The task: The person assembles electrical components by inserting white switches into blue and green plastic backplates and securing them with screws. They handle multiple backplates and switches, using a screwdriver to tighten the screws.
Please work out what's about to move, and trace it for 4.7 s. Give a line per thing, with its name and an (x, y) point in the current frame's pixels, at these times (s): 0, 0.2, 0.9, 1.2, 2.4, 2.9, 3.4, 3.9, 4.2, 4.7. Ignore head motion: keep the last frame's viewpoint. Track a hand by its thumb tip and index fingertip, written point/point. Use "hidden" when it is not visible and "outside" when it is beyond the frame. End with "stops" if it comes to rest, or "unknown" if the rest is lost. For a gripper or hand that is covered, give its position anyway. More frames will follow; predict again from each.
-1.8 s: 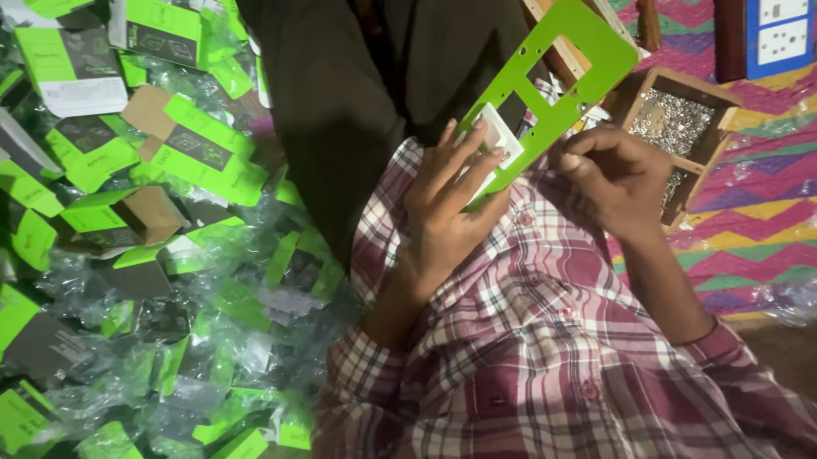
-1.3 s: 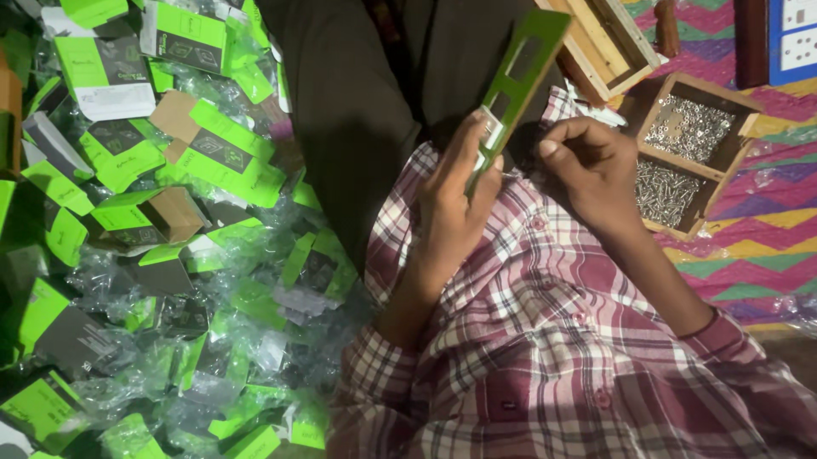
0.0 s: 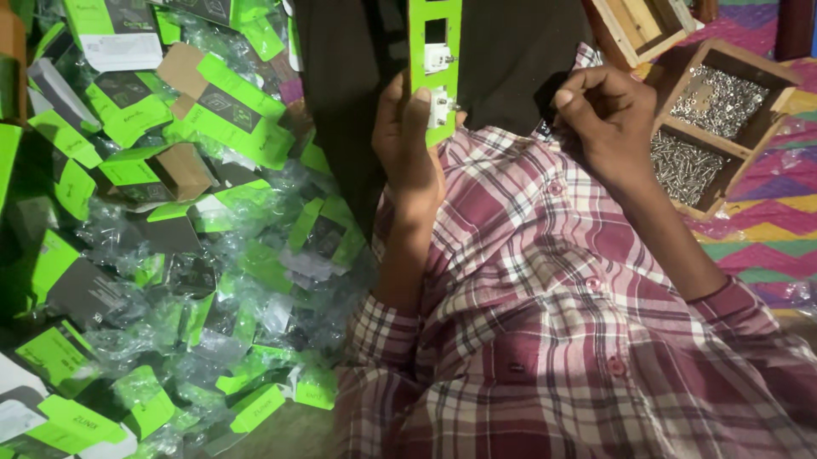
green backplate with white switches: (435, 54) (441, 53) (525, 71) (539, 69) (555, 76) (582, 83) (582, 88) (581, 79) (609, 96) (586, 107)
left hand: (421, 95)/(418, 68) (425, 97)/(420, 71) (518, 146)/(527, 93) (524, 142)/(522, 97) (549, 143)/(564, 121) (551, 161)/(542, 159) (548, 163)/(542, 159) (564, 152)/(572, 126) (553, 167)/(513, 87) (545, 156)/(521, 112)
right hand: (563, 90)/(563, 99) (564, 90)/(563, 99) (661, 179)/(662, 170) (679, 160)/(677, 150) (571, 124)/(583, 117) (578, 132)/(576, 131) (566, 145)/(568, 140) (572, 137)/(568, 133) (573, 159)/(573, 145) (559, 159)/(553, 147)

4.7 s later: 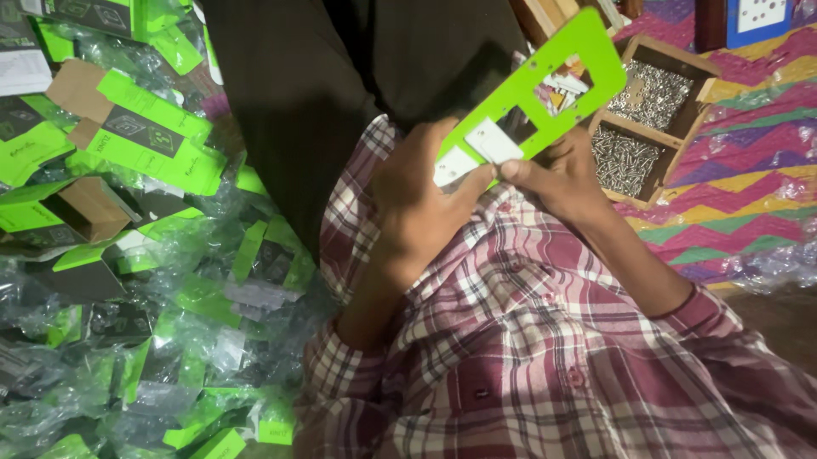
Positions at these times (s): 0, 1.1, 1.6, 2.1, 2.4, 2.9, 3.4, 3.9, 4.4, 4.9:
green backplate with white switches: (529, 108) (429, 70) (380, 41) (391, 46) (392, 49) (394, 50) (399, 51) (409, 57) stops
brown-handled screwdriver: (631, 8) outside (496, 112) (472, 106) (471, 110) (474, 112) (476, 112) (479, 113) stops
left hand: (493, 162)/(464, 119) (431, 138)/(424, 88) (383, 113)/(372, 64) (395, 114)/(389, 72) (396, 115)/(391, 75) (397, 116)/(393, 74) (398, 116)/(394, 74) (406, 124)/(408, 79) (404, 114)/(403, 72) (407, 114)/(405, 71)
right hand: (507, 161)/(501, 148) outside (517, 127)/(512, 103) (486, 127)/(474, 110) (484, 130)/(473, 114) (489, 132)/(479, 109) (494, 135)/(478, 114) (491, 139)/(476, 120) (504, 139)/(490, 118) (497, 140)/(486, 116)

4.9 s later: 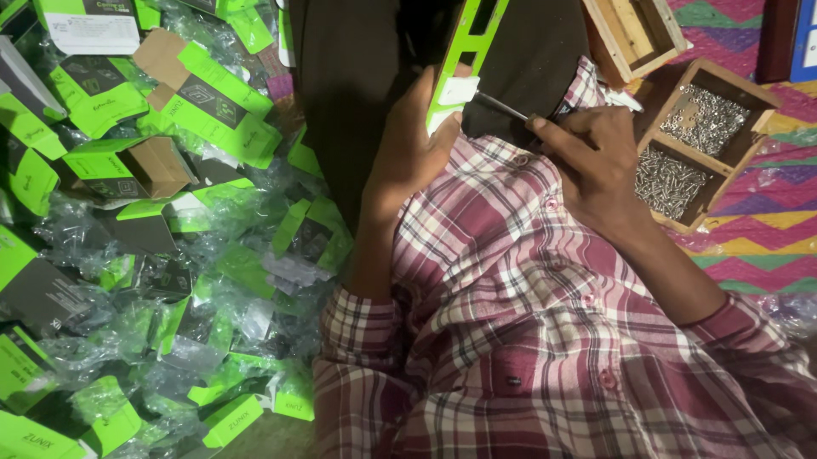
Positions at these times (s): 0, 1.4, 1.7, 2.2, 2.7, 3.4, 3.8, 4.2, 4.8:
brown-handled screwdriver: (534, 122) (535, 115) (534, 120) (536, 112) (534, 113) (527, 111) (529, 103) stops
right hand: (543, 148)/(536, 123) (532, 128)/(555, 116) (532, 129)/(544, 118) (526, 123)/(547, 102) (522, 126)/(541, 104) (522, 114)/(530, 105) (521, 110)/(536, 90) (520, 125)/(547, 93) (520, 121)/(544, 90)

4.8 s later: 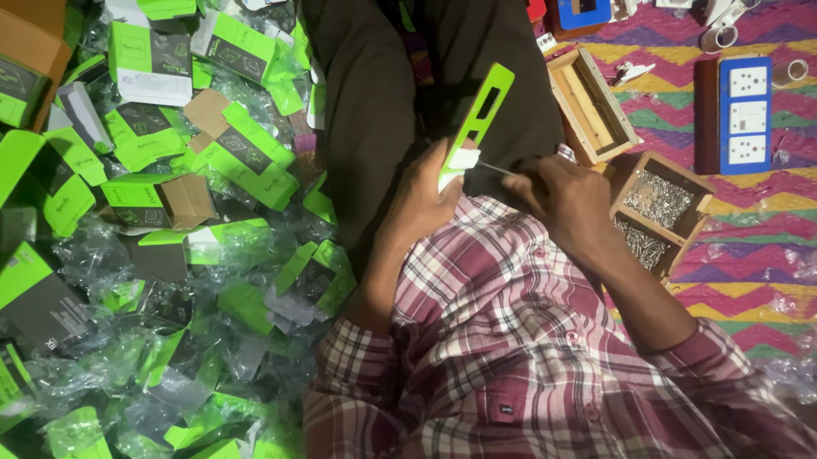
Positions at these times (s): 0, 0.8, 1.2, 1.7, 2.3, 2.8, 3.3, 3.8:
right hand: (508, 189)/(528, 166) (510, 183)/(527, 176) (512, 179)/(530, 176) (508, 190)/(531, 171) (508, 186)/(531, 172) (507, 184)/(525, 177) (520, 188)/(518, 170) (516, 189)/(512, 172)

